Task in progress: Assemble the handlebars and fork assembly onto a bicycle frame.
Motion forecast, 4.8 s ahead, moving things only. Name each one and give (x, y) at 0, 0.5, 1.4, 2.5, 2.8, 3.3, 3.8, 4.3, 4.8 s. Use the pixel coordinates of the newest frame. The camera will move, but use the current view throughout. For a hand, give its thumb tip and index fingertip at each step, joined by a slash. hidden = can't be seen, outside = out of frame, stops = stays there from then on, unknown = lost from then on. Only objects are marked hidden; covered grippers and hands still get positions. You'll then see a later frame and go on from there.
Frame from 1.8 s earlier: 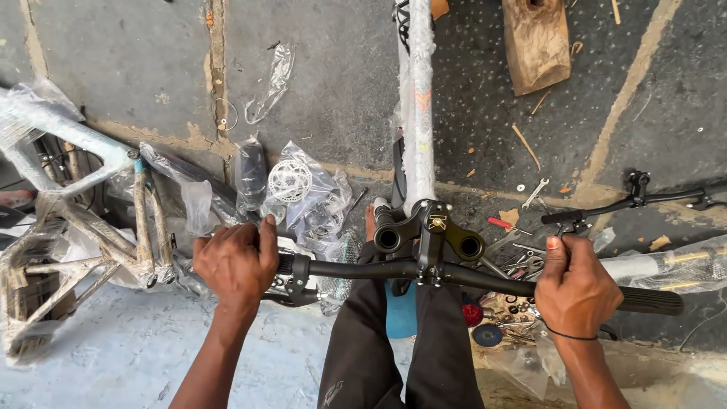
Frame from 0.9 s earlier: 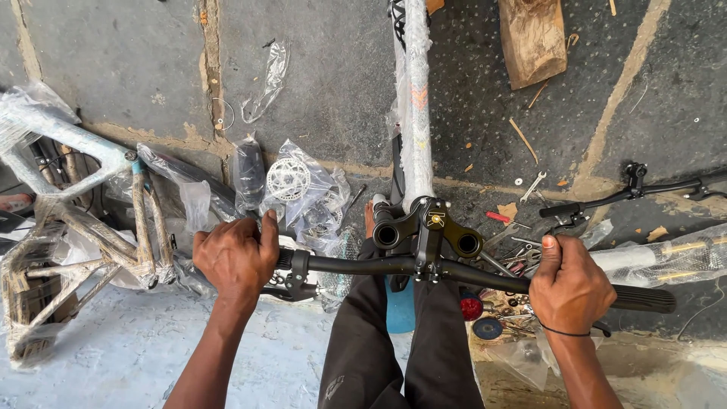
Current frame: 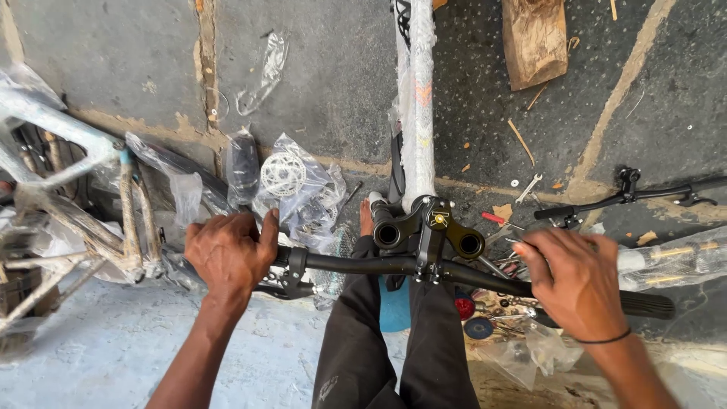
metal hex key: (515, 241) (448, 215) (462, 217) (463, 207) (456, 201) (467, 161) (456, 147) (469, 192) (467, 204)
left hand: (270, 210)/(254, 236) (440, 277)/(405, 248) (449, 267)/(405, 250) (449, 266)/(408, 250) (450, 266)/(407, 250) (451, 266)/(409, 249) (450, 262)/(409, 244) (451, 258)/(408, 240) (452, 265)/(410, 245)
right hand: (525, 239)/(533, 237) (479, 234)/(461, 219) (485, 209)/(476, 211) (481, 226)/(471, 211) (483, 220)/(453, 208) (502, 218)/(465, 212) (499, 200)/(465, 205) (457, 222)/(479, 230) (488, 217)/(482, 208)

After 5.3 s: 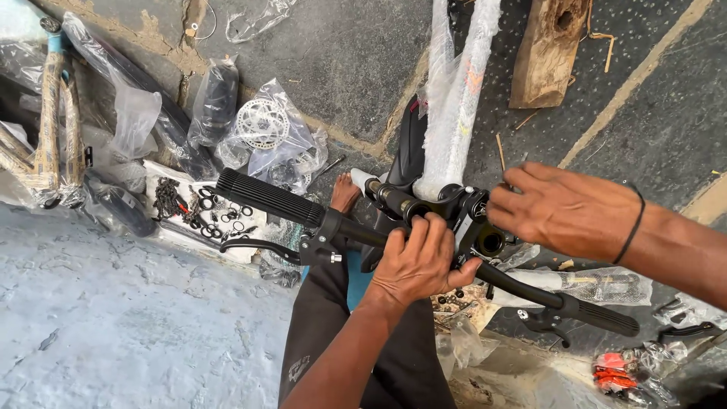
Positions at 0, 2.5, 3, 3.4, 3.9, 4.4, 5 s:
bicycle with black handlebar and gold fork: (467, 231) (378, 399) (393, 376) (399, 351) (396, 378) (418, 384) (399, 379)
left hand: (479, 259)/(433, 232) (329, 203)/(329, 198) (337, 248)/(364, 249) (338, 239)/(364, 245) (327, 265)/(361, 259) (339, 275)/(364, 270) (323, 275)/(353, 269)
right hand: (532, 218)/(497, 205) outside (438, 257)/(421, 253) (448, 238)/(434, 233) (451, 252)/(441, 243) (449, 246)/(439, 246) (444, 238)/(429, 234)

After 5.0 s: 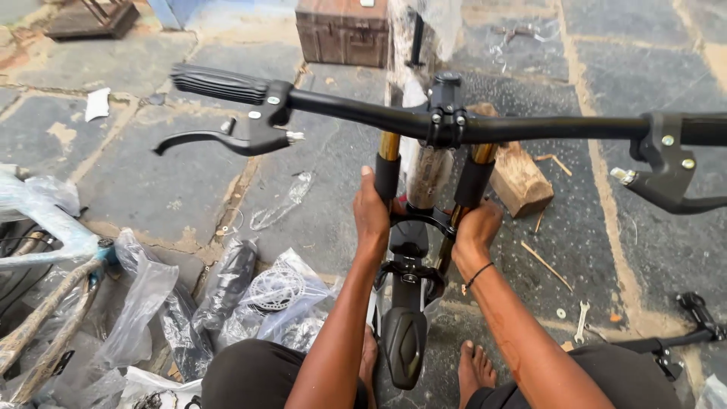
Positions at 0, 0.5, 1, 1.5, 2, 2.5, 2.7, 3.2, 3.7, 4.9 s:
bicycle with black handlebar and gold fork: (446, 120) (450, 108) (464, 146) (442, 135) (459, 133) (517, 138) (511, 130) (537, 147) (529, 140) (442, 160)
metal hex key: hidden hidden hidden hidden hidden (473, 301) (580, 324) outside outside hidden
left hand: (361, 171)/(392, 201) (249, 159)/(299, 124) (216, 99)/(266, 82) (472, 217)/(443, 202) (615, 163)/(665, 92) (642, 196)/(669, 87) (678, 200)/(632, 84) (669, 194)/(647, 168) (723, 162)/(692, 149) (202, 154)/(210, 146)
right hand: (479, 204)/(463, 205) (476, 195)/(465, 196) (477, 201)/(460, 206) (476, 210)/(466, 212) (442, 209)/(451, 196) (468, 307)/(483, 316) (604, 340)/(591, 326) outside outside outside/(700, 132)

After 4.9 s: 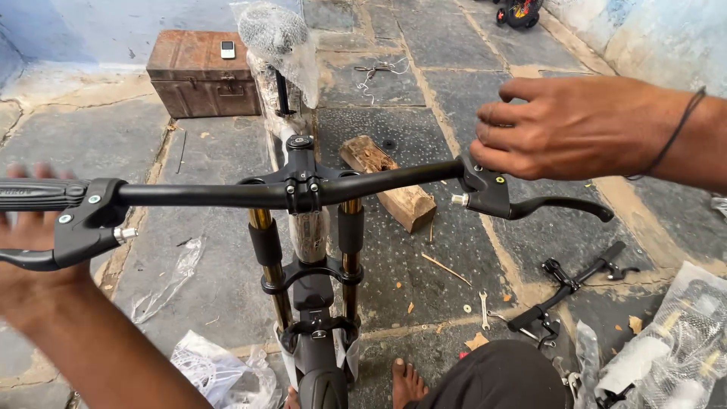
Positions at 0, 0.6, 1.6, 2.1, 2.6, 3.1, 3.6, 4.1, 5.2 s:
bicycle with black handlebar and gold fork: (301, 185) (316, 189) (311, 210) (324, 193) (325, 212) (322, 171) (308, 176) (303, 195) (290, 247)
metal hex key: hidden (511, 164) (511, 210) (530, 199) (545, 190) hidden hidden hidden (118, 211)
left hand: outside/(0, 215) (3, 187)/(14, 205) (3, 205)/(9, 224) outside/(6, 212) outside outside/(34, 153) outside/(39, 159) outside outside
right hand: (520, 147)/(485, 131) (535, 203)/(511, 170) (528, 264)/(533, 236) (454, 153)/(452, 138) (566, 194)/(530, 157) (502, 137)/(524, 145) (256, 134)/(270, 124) (137, 179)/(148, 175) (182, 257)/(168, 249)

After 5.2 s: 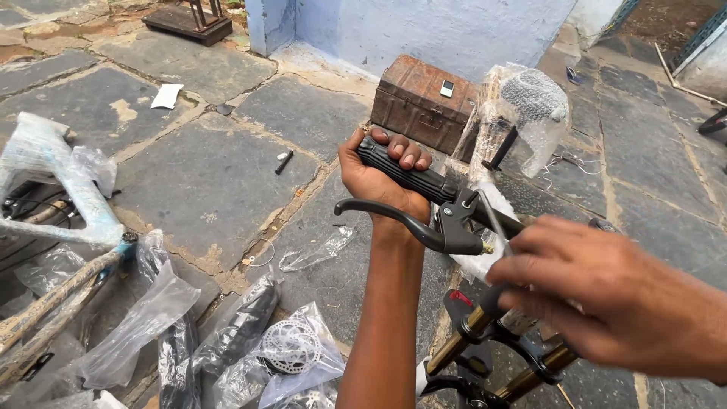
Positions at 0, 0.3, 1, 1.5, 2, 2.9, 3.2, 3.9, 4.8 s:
bicycle with black handlebar and gold fork: (557, 318) (630, 294) (577, 316) (640, 312) (590, 332) (677, 321) (685, 290) (675, 339) (638, 320)
metal hex key: (492, 218) (499, 222) (513, 230) (481, 185) (519, 225) hidden hidden hidden hidden
left hand: (356, 132)/(378, 141) (362, 135)/(383, 147) (363, 140)/(385, 151) (371, 141)/(390, 153) (370, 144)/(391, 155) (420, 220)/(444, 224) (589, 311)/(570, 292) (605, 369)/(573, 360) (583, 357)/(563, 331)
right hand: (526, 283)/(510, 268) (423, 201)/(424, 204) (545, 281)/(551, 263) (452, 151)/(464, 155) (548, 267)/(573, 277) unknown

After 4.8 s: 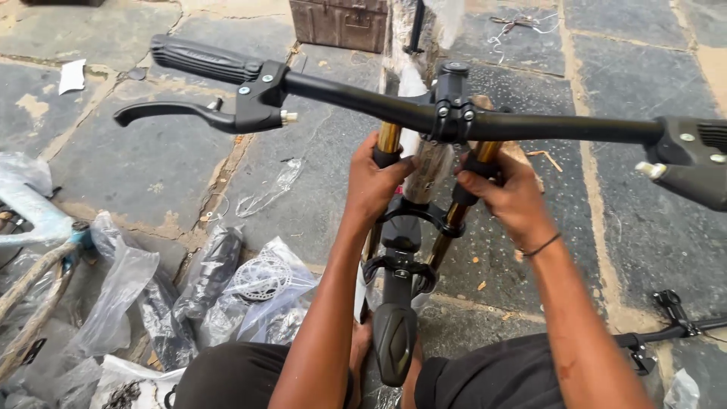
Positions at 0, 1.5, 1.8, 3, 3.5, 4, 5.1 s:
bicycle with black handlebar and gold fork: (452, 114) (431, 105) (421, 68) hidden (362, 111) (383, 114) (346, 173)
left hand: (422, 163)/(407, 150) (479, 159)/(457, 136) (357, 112)/(335, 107) unknown
right hand: (462, 178)/(464, 162) (509, 201)/(503, 193) (490, 237)/(482, 216) unknown

